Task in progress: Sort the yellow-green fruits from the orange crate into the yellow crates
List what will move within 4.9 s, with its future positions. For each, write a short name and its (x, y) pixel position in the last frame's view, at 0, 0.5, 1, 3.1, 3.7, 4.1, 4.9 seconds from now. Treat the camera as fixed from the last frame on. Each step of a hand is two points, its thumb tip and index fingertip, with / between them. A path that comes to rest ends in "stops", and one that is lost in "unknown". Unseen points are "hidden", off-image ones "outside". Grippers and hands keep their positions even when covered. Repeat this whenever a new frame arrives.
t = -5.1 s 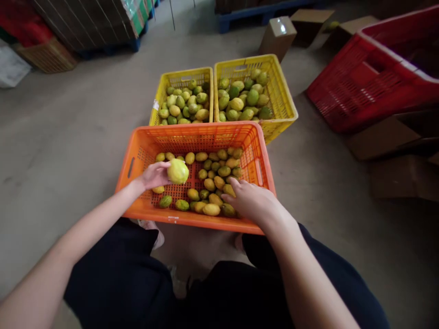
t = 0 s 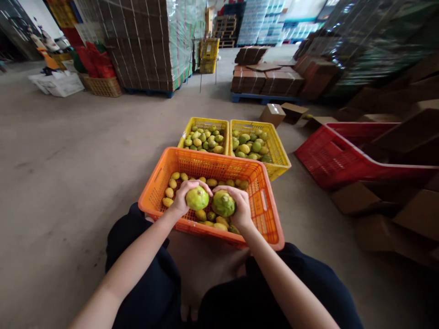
light yellow-green fruit: (197, 197) (202, 195) (199, 201) hidden (217, 190) (213, 192) (214, 191)
bumpy green fruit: (224, 203) (213, 188) hidden (189, 186) stops
left hand: (198, 184)/(208, 192) (198, 182)/(209, 177) (196, 180)/(205, 189) (184, 174)/(192, 174) (187, 174)/(192, 175) (183, 180)/(189, 178) (184, 177)/(191, 176)
right hand: (227, 187)/(215, 192) (216, 180)/(213, 175) (190, 212)/(196, 191) unknown

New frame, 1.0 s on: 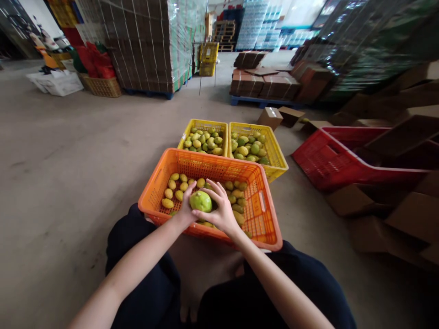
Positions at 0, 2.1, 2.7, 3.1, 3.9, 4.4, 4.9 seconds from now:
light yellow-green fruit: (200, 202) hidden (218, 191) (214, 193) (214, 192) (222, 196) (225, 207)
bumpy green fruit: hidden (190, 187) (190, 188) (190, 190) (190, 187) (194, 192) (195, 203)
left hand: (197, 182)/(205, 190) (185, 175)/(192, 175) (188, 175)/(193, 177) (184, 181)/(190, 179) (184, 178)/(192, 177) (191, 175)/(198, 180) (195, 187)/(202, 190)

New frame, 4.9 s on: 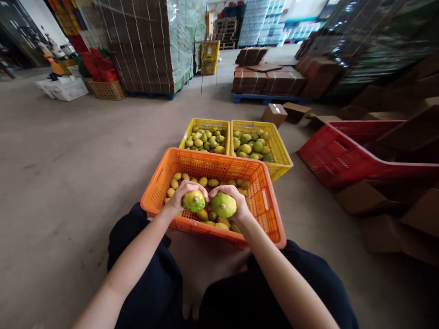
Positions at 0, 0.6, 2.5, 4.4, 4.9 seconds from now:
light yellow-green fruit: (224, 204) (220, 188) hidden hidden hidden
bumpy green fruit: (194, 200) (196, 185) (183, 174) (206, 145) (206, 145)
left hand: (195, 185)/(201, 188) (189, 172)/(202, 169) (169, 164)/(172, 155) unknown
right hand: (219, 187)/(214, 195) (227, 175)/(215, 176) (223, 192)/(223, 194) (234, 221)/(232, 214) (237, 232)/(231, 222)

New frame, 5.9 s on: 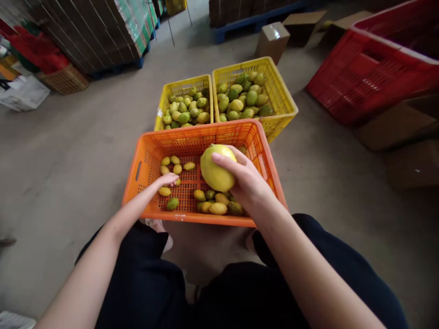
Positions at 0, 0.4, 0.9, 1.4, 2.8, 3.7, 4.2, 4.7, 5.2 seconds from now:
large smooth yellow fruit: (218, 167) (249, 161) (225, 164) (213, 178) hidden (188, 185) (195, 177) (193, 184) (197, 185)
small wrinkled yellow fruit: (177, 182) (177, 182) (184, 168) (164, 172) (178, 176) (175, 178) (181, 178) (177, 181) (179, 183)
left hand: (183, 174)/(182, 178) (178, 183)/(181, 178) (184, 168)/(181, 164) (152, 160)/(165, 162) (164, 168)/(171, 167) (161, 167)/(164, 170) (168, 169)/(172, 170) (167, 166)/(170, 170) (163, 168)/(166, 172)
right hand: (212, 152)/(214, 151) (257, 136)/(245, 144) (229, 140)/(219, 149) (222, 151)/(208, 160) unknown

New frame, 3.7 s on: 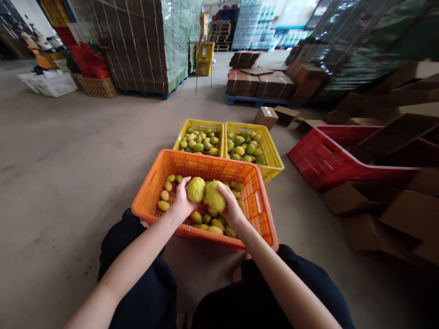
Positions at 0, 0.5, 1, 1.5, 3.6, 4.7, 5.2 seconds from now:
large smooth yellow fruit: (215, 196) (219, 192) (219, 196) (222, 197) stops
small wrinkled yellow fruit: (196, 190) (200, 191) (200, 192) (202, 194) (205, 192) stops
left hand: (191, 177)/(194, 180) (194, 180)/(198, 182) (199, 177)/(201, 181) (196, 178)/(198, 182) (200, 178)/(205, 186) (202, 180)/(207, 188) (203, 181)/(207, 187)

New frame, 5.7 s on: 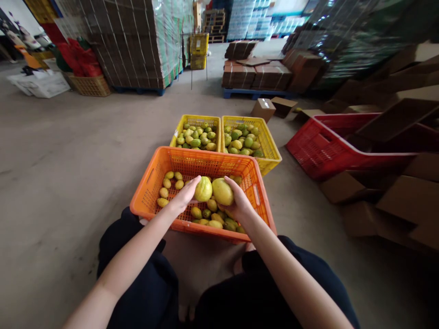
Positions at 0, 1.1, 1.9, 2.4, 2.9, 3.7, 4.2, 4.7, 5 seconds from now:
large smooth yellow fruit: (222, 192) (220, 187) (227, 174) (228, 175) (226, 175) (225, 180) (218, 186) (224, 189) (221, 190)
small wrinkled yellow fruit: hidden (201, 185) (205, 177) (206, 179) (205, 180) (202, 176) (191, 181) stops
right hand: (223, 178)/(221, 182) (221, 179)/(215, 182) (218, 182)/(233, 167) (217, 186)/(233, 165) (216, 186)/(231, 165) (226, 176)/(225, 172) (225, 173)/(218, 175) stops

